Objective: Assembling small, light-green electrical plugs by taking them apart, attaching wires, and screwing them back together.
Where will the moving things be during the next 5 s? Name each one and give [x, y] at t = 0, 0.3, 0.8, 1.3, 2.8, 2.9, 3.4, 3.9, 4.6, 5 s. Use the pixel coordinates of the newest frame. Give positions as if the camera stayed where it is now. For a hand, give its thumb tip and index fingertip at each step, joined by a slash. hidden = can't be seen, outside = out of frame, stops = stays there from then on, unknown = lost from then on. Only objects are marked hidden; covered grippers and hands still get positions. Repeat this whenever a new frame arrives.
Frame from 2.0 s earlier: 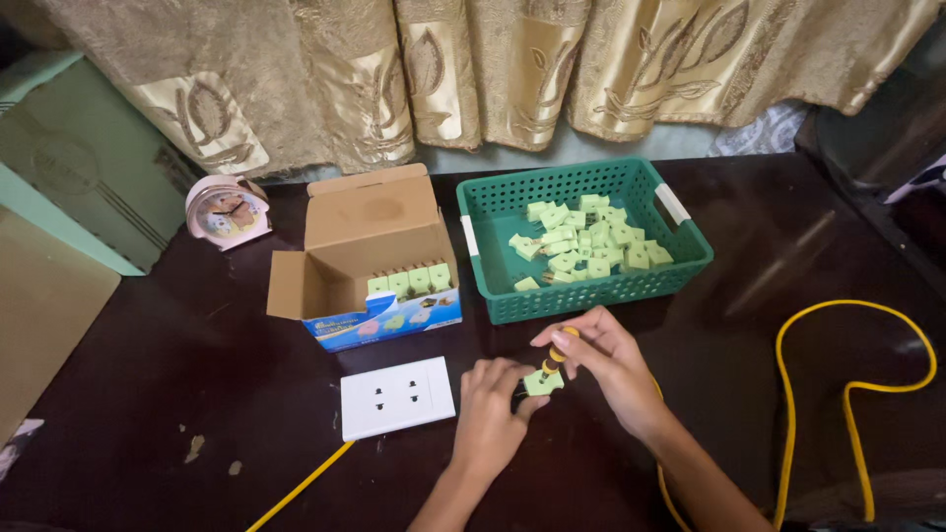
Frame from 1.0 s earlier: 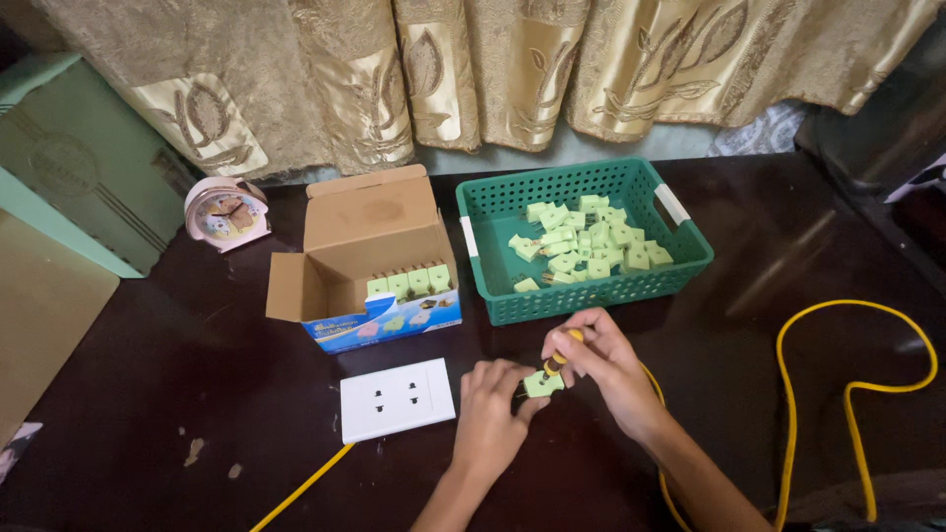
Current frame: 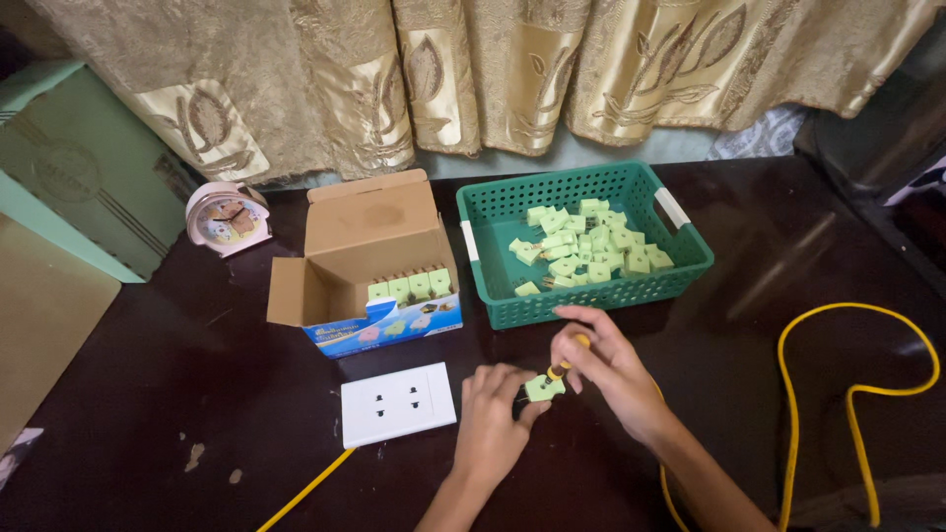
left hand: [547, 406]/[536, 374] [547, 405]/[537, 373] [547, 403]/[536, 375] [548, 404]/[537, 375] [546, 404]/[535, 375] [546, 404]/[537, 375] [547, 404]/[536, 376] [546, 404]/[537, 376] [547, 403]/[535, 376] [545, 403]/[527, 354]
right hand: [565, 343]/[552, 316] [563, 341]/[580, 342] [567, 337]/[543, 321] [564, 342]/[555, 320] [562, 345]/[542, 335] [563, 344]/[538, 329] [556, 349]/[560, 329] [553, 350]/[536, 332] [567, 337]/[569, 336] [590, 322]/[596, 320]

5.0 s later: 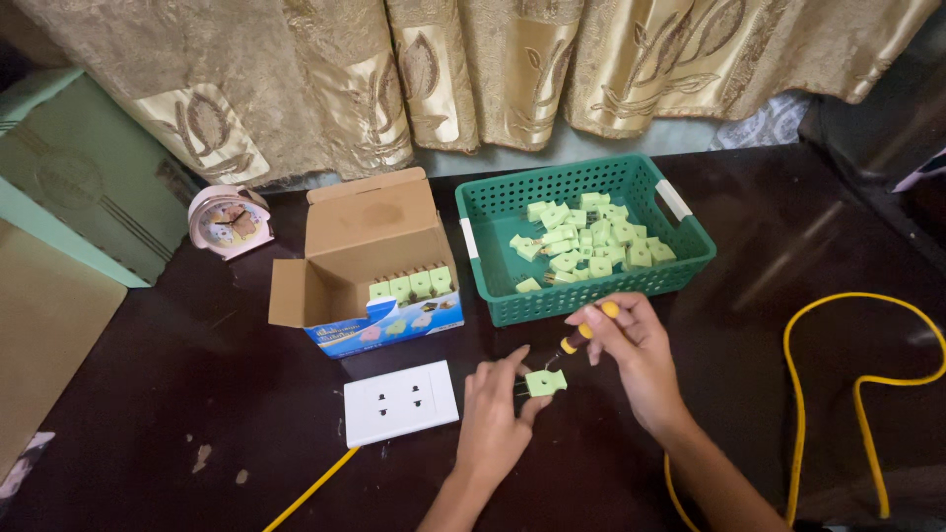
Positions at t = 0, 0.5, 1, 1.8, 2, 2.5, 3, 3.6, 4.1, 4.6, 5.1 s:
yellow and maroon screwdriver: [575, 340] [569, 348] [567, 340] [566, 338] [565, 339] [564, 341] [561, 344] [563, 342] [585, 323] [570, 338] [555, 372]
light-green plug cover half: [545, 381] [568, 407] [555, 393] [556, 388] [565, 413] [556, 421] stops
light-green plug base half: [545, 386] [567, 412] [555, 397] [559, 394] [563, 389] [560, 391] [556, 391] stops
brass plug pin: hidden hidden hidden hidden hidden hidden hidden hidden [539, 397] [538, 380] [513, 349]
left hand: [547, 397]/[528, 348] [570, 427]/[550, 367] [558, 414]/[538, 352] [539, 380]/[542, 376] [563, 399]/[551, 403] [561, 405]/[557, 389] [555, 405]/[550, 385] [564, 408]/[534, 364] [531, 386]/[524, 391] [507, 384]/[520, 389] [503, 363]/[507, 367]
right hand: [591, 315]/[596, 313] [575, 319]/[587, 323] [575, 319]/[589, 319] [578, 316]/[591, 318] [577, 317]/[590, 319] [578, 318]/[592, 319] [575, 320]/[586, 322] [579, 317]/[591, 320] [616, 310]/[623, 314] [582, 362]/[555, 317] [543, 375]/[559, 396]

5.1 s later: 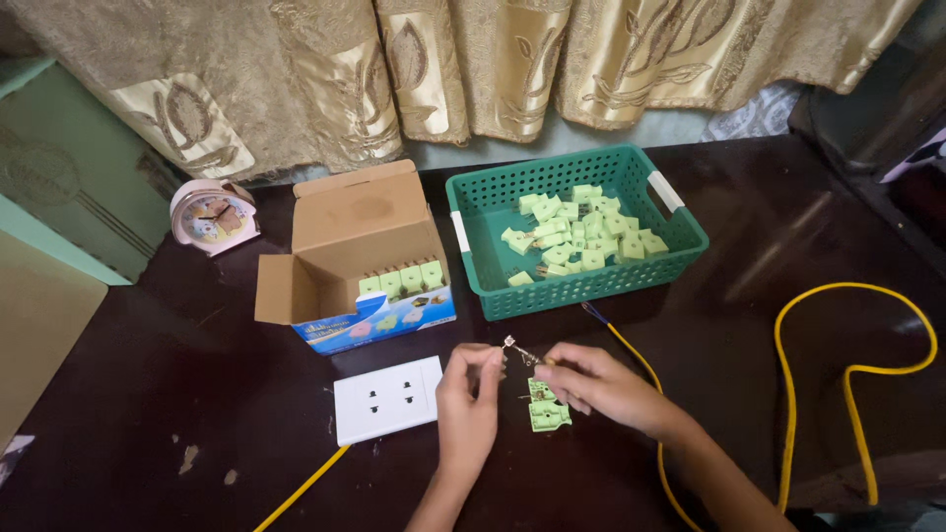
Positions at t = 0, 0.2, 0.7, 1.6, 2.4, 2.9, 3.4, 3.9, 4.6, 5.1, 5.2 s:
yellow and maroon screwdriver: [548, 366] [550, 367] [549, 364] [549, 360] [554, 354] [559, 356] [555, 354] [545, 382] [546, 391] [544, 383] [543, 382]
brass plug pin: [506, 344] [502, 342] [505, 345] [503, 348] [510, 349] [513, 349] [510, 349] [495, 376] stops
left hand: [495, 358]/[500, 362] [495, 354]/[493, 356] [504, 358]/[504, 353] [503, 359]/[504, 365] [508, 362]/[511, 365] [511, 362]/[515, 366] [509, 363]/[512, 364] [497, 392]/[499, 392] stops
right hand: [536, 371]/[553, 391] [536, 374]/[548, 391] [536, 371]/[545, 388] [536, 373]/[546, 370] [539, 363]/[548, 355] [540, 369]/[557, 346] [541, 362]/[547, 351] [535, 384]/[548, 376] [531, 400]/[544, 388] [535, 393]/[529, 361] [533, 394]/[529, 367]

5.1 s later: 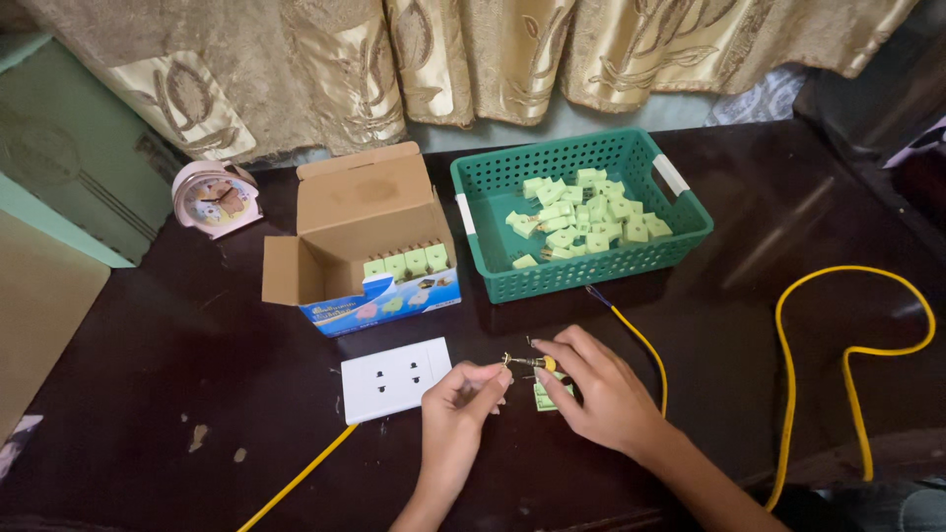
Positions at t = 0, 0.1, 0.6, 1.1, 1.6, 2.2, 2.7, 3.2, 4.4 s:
yellow and maroon screwdriver: [550, 364] [548, 362] [552, 367] [550, 362] [549, 364] [552, 364] [551, 360] [555, 365] [566, 349]
right hand: [541, 373]/[535, 342] [539, 374]/[535, 349] [542, 374]/[553, 362] [543, 375]/[536, 345] [541, 374]/[545, 361] [539, 379]/[542, 349] [544, 371]/[538, 336] [547, 370]/[554, 362] [555, 355]/[556, 338]

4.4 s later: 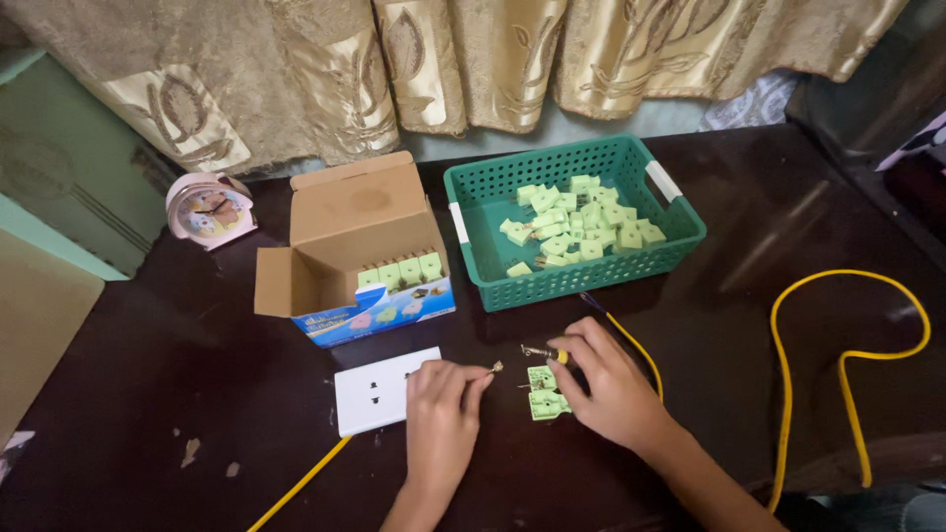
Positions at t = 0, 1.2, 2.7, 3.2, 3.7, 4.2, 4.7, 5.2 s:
brass plug pin: [495, 368] [506, 384] [506, 384] [506, 384] hidden hidden hidden hidden
brass plug pin: [528, 386] [521, 352] [505, 351] [502, 355] stops
left hand: [487, 379]/[486, 382] [504, 368]/[509, 364] [502, 368]/[502, 356] [502, 370]/[503, 366] stops
right hand: [551, 363]/[551, 345] [554, 361]/[553, 344] [539, 377]/[540, 361] [541, 370]/[544, 356] [541, 366]/[540, 353] [544, 374]/[558, 365] [541, 371]/[543, 350] [541, 369]/[551, 359]

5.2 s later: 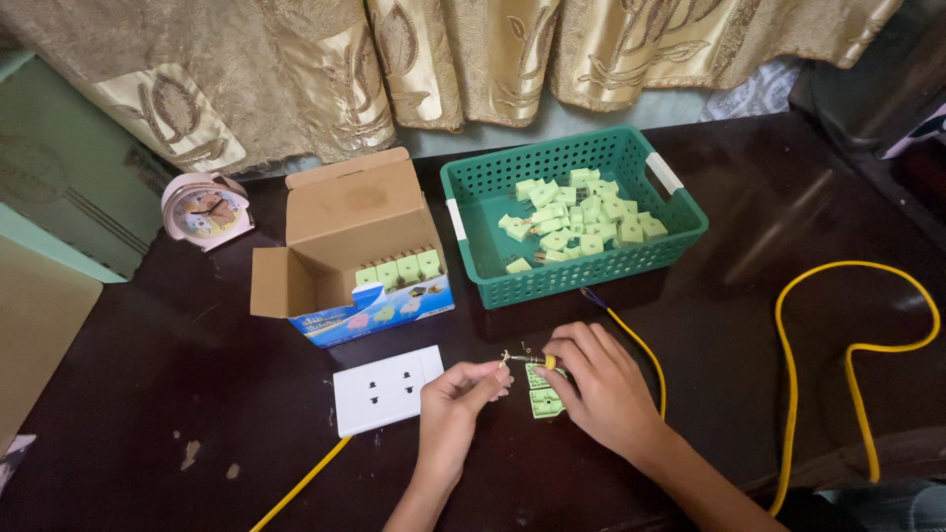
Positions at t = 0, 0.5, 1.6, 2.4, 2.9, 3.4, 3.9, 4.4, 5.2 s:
right hand: [539, 368]/[549, 357] [540, 373]/[556, 353] [544, 368]/[545, 349] [545, 369]/[554, 359] [541, 373]/[539, 338] [545, 365]/[544, 347] [550, 370]/[556, 363] [545, 368]/[540, 334] [540, 373]/[549, 362]

